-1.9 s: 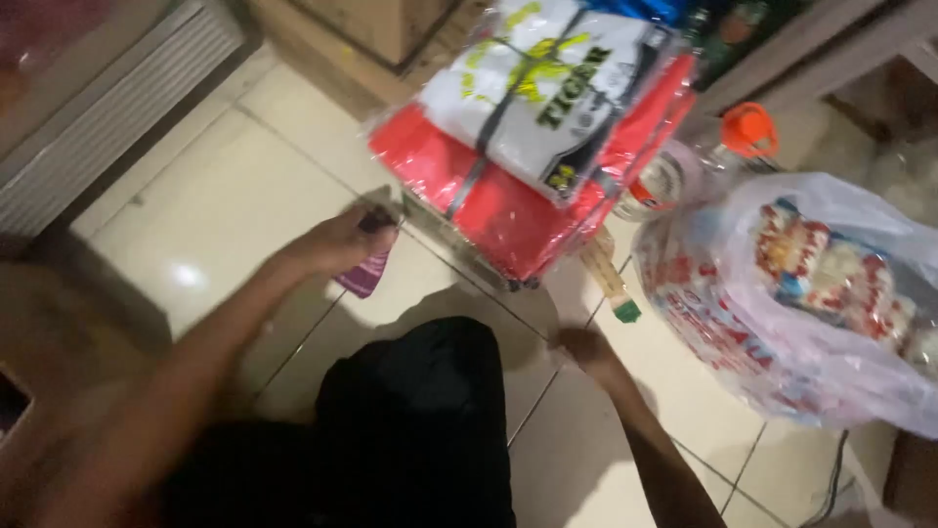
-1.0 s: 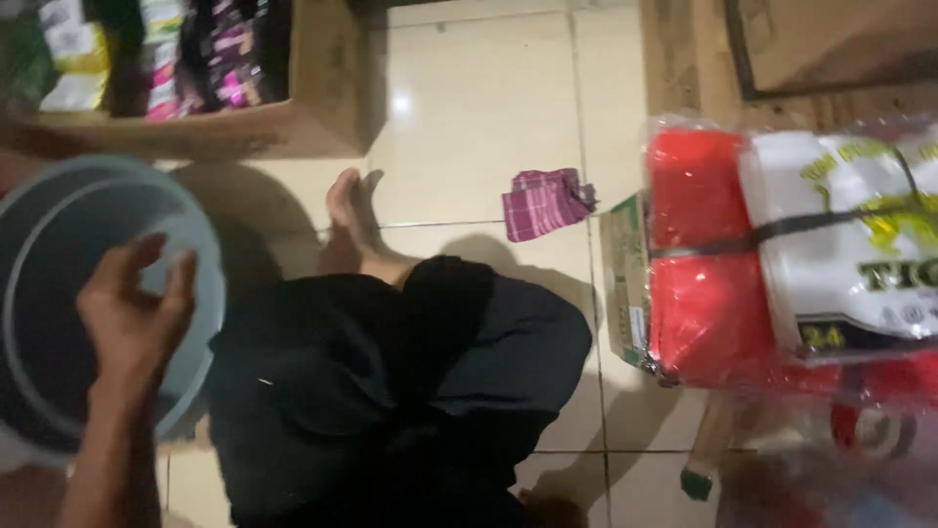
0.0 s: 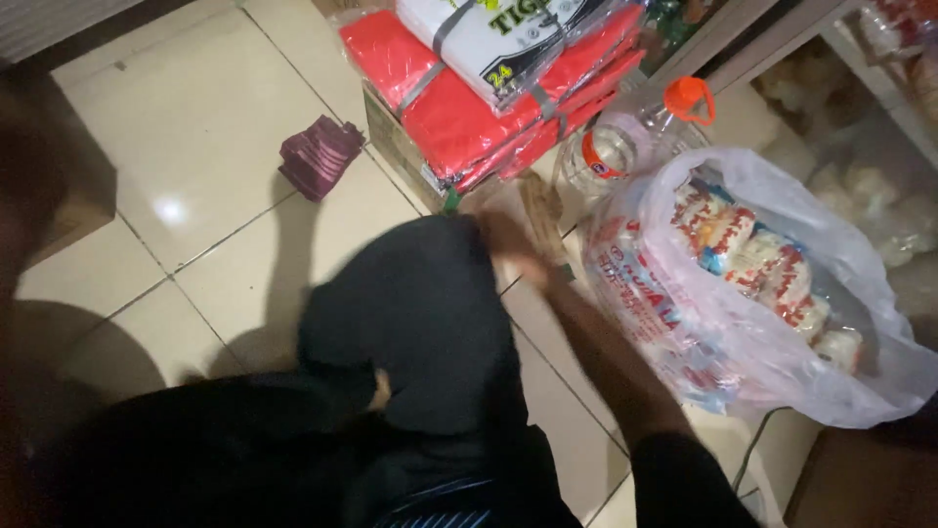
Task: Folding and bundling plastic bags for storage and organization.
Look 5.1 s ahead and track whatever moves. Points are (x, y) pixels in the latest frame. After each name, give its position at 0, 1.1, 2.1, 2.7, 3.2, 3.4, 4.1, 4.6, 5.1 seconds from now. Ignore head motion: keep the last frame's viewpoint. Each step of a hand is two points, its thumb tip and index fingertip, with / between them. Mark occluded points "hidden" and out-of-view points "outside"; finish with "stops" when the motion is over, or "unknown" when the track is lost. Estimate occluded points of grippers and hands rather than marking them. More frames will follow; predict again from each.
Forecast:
stack of white Tiger bag packs: (501, 29) (509, 50) (325, 265) (324, 269) (321, 263) (319, 253) (313, 246) (314, 240) (307, 245)
grey tie strap: (462, 18) (498, 67) (326, 238) (335, 269) (331, 268) (328, 274) (331, 245) (340, 260) (343, 264)
right hand: (464, 233)/(474, 228) (503, 58)/(513, 60) (329, 282)/(293, 272) (376, 282)/(394, 257) (359, 282)/(375, 265) (375, 286)/(376, 269) (346, 305)/(359, 300) (361, 297)/(355, 288) (347, 256)/(345, 254)

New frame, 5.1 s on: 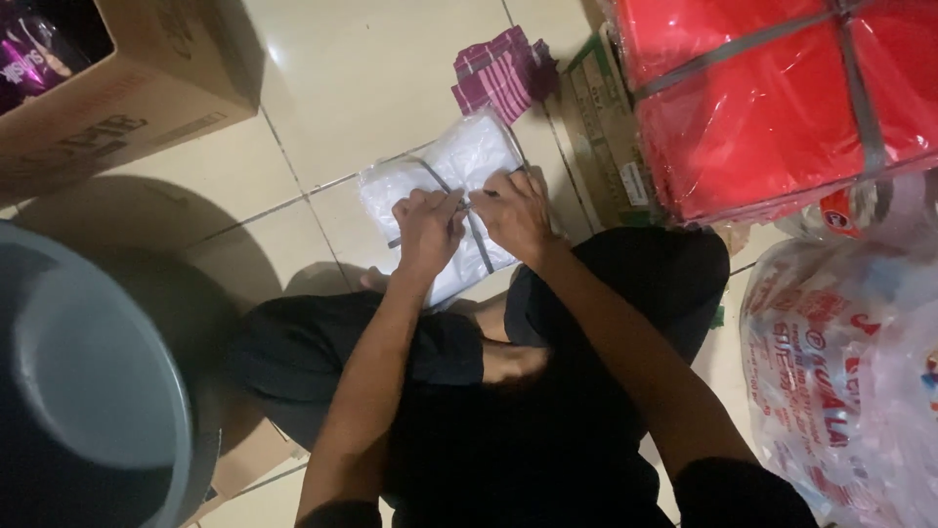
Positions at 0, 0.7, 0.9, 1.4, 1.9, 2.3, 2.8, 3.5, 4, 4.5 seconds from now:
grey tie strap: (465, 205) (466, 205) (465, 204) (459, 208) (463, 210) (467, 207) (463, 212) (477, 201) (467, 200) (451, 182)
left hand: (462, 214)/(464, 195) (458, 205)/(462, 202) (460, 208)/(465, 199) (441, 189)/(444, 200) (461, 215)/(460, 206) (457, 208)/(456, 219) (446, 215)/(450, 197) (452, 227)/(457, 209) (431, 225)/(434, 214) (404, 196)/(383, 164)
right hand: (473, 203)/(472, 199) (469, 205)/(470, 207) (471, 204)/(469, 204) (463, 205)/(463, 208) (470, 213)/(470, 201) (471, 210)/(468, 204) (469, 222)/(461, 232) (491, 232)/(489, 209) (504, 199)/(512, 161) (479, 187)/(484, 130)

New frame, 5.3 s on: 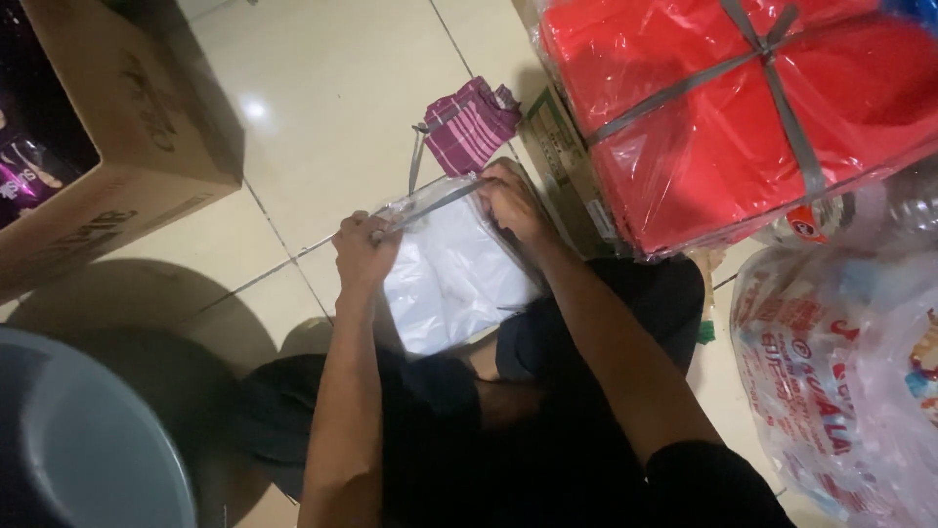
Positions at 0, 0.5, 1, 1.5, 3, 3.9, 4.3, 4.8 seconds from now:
stack of white Tiger bag packs: (450, 267) (448, 267) (452, 272) (454, 301) (502, 333) (501, 349) (459, 279) (440, 233)
grey tie strap: (432, 205) (423, 200) (427, 177) (427, 177) (427, 177) (427, 177) (422, 158) (391, 69)
left hand: (395, 237)/(387, 230) (381, 223)/(382, 225) (350, 224)/(370, 227) (408, 266)/(376, 260) (418, 303)/(426, 291) (184, 314)/(192, 241) (375, 244)/(363, 240) (370, 221)/(347, 215)
right hand: (482, 184)/(477, 175) (475, 181)/(479, 191) (499, 162)/(486, 174) (483, 243)/(511, 211) (552, 260)/(553, 230) (472, 313)/(474, 309) (483, 217)/(478, 210) (451, 56)/(470, 78)

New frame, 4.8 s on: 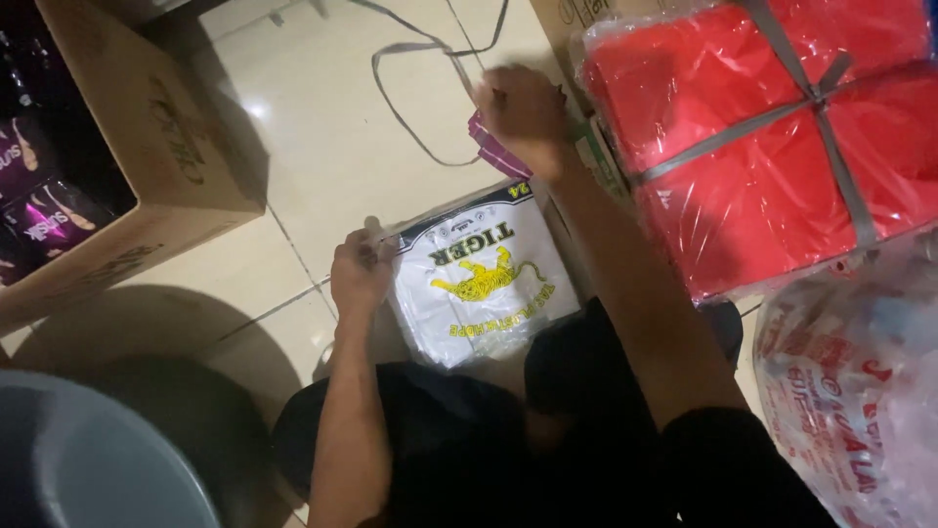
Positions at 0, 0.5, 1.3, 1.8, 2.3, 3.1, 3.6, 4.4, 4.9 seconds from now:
purple checked cloth: (495, 144) (509, 95) (441, 292) (526, 243) (531, 270) (504, 233) (454, 255) (449, 344) (517, 290)
stack of white Tiger bag packs: (476, 276) (484, 254) (510, 301) (489, 347) stops
white Tiger bag pack: hidden hidden hidden (474, 286) (476, 301) (479, 296) (484, 291) (498, 283) (482, 290)
left hand: (392, 243)/(369, 236) (403, 243)/(388, 236) (416, 254)/(412, 249) (457, 267)/(440, 262) (431, 304)/(424, 274) (395, 265)/(406, 268) (406, 263)/(407, 274) (425, 271)/(411, 272) (433, 284)/(422, 273)
right hand: (480, 88)/(497, 109) (512, 130)/(510, 120) (440, 297)/(451, 274) (518, 244)/(539, 216) (540, 252)/(521, 246) (488, 232)/(498, 199) (439, 262)/(436, 225) (454, 383)/(434, 347) (502, 258)/(503, 268)

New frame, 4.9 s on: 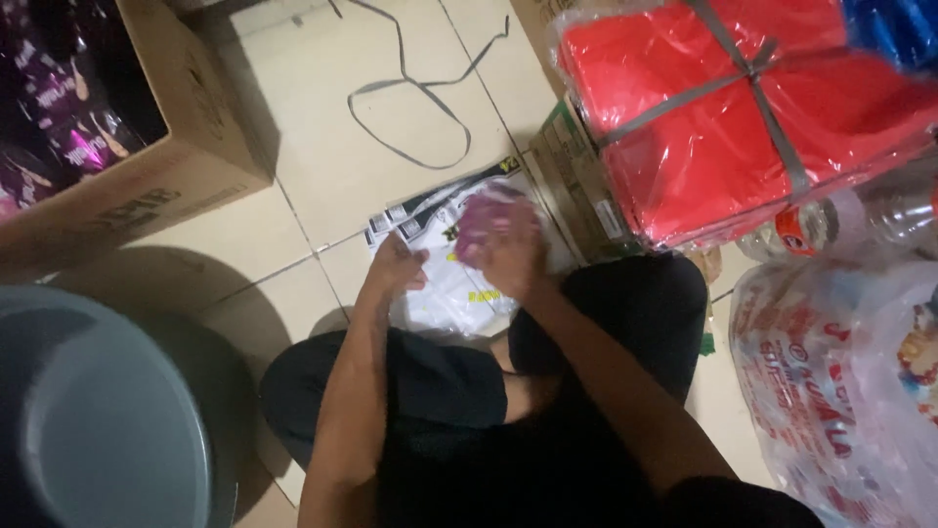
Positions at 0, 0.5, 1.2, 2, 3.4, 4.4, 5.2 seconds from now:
purple checked cloth: (490, 224) (514, 208) (506, 279) (487, 207) (443, 305) (532, 222) (518, 188)
white Tiger bag pack: (466, 260) (472, 256) (463, 262) (469, 258) (472, 257) (458, 272) (515, 302)
left hand: (421, 251)/(412, 243) (430, 249)/(421, 246) (416, 238)/(401, 209) (391, 222)/(401, 218) (336, 279)/(316, 266) (379, 287)/(336, 234) (468, 320)/(457, 292)
right hand: (480, 209)/(480, 217) (497, 209)/(517, 173) (487, 301)/(482, 260) (443, 224)/(459, 181) (445, 329)/(439, 290) (505, 255)/(482, 264) (552, 208)/(529, 215)

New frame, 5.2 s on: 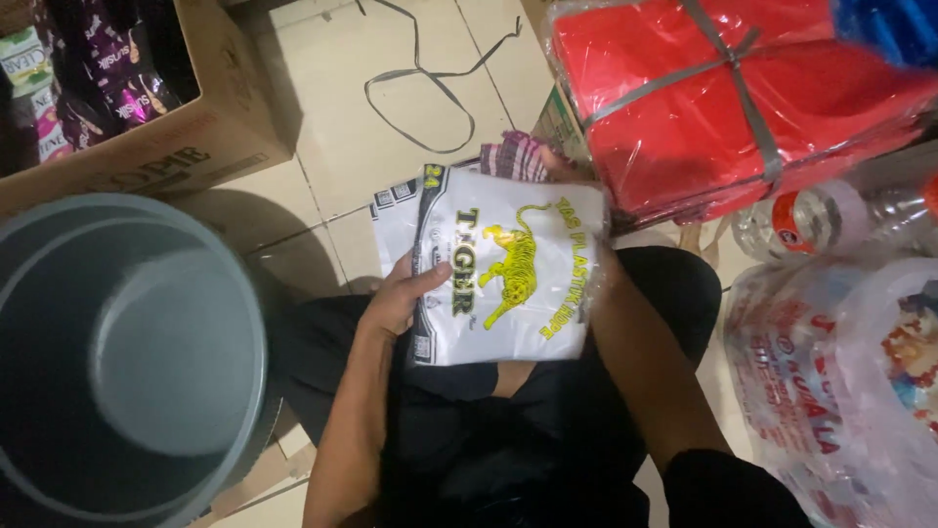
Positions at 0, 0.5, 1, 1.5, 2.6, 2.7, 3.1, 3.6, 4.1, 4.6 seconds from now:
purple checked cloth: (516, 158) (512, 200) (477, 205) (507, 156) (496, 200) (502, 185) (472, 165) (448, 228) (485, 247) (441, 257)
white Tiger bag pack: (506, 267) (142, 293) (159, 315) (184, 335) stops
white Tiger bag pack: hidden (448, 231) (448, 231) (448, 231) (457, 229) (462, 221) (459, 212) (474, 206) (489, 215) (458, 220)
left hand: (452, 268)/(449, 249) (99, 336)/(53, 308) (131, 350)/(140, 347) (308, 259)/(297, 243) (434, 245)/(417, 216) (432, 237)/(420, 217) (411, 203)/(412, 202) (403, 185)/(422, 199) (427, 219)/(426, 229) (373, 238)/(397, 210)
right hand: (547, 179)/(525, 186) (525, 156)/(521, 163) (476, 174)/(469, 188) (501, 181)/(508, 168) (481, 207)/(489, 177) (480, 188)/(489, 164) (451, 176)/(454, 149) (419, 251)/(417, 209) (470, 284)/(485, 232) (415, 309)/(429, 265)

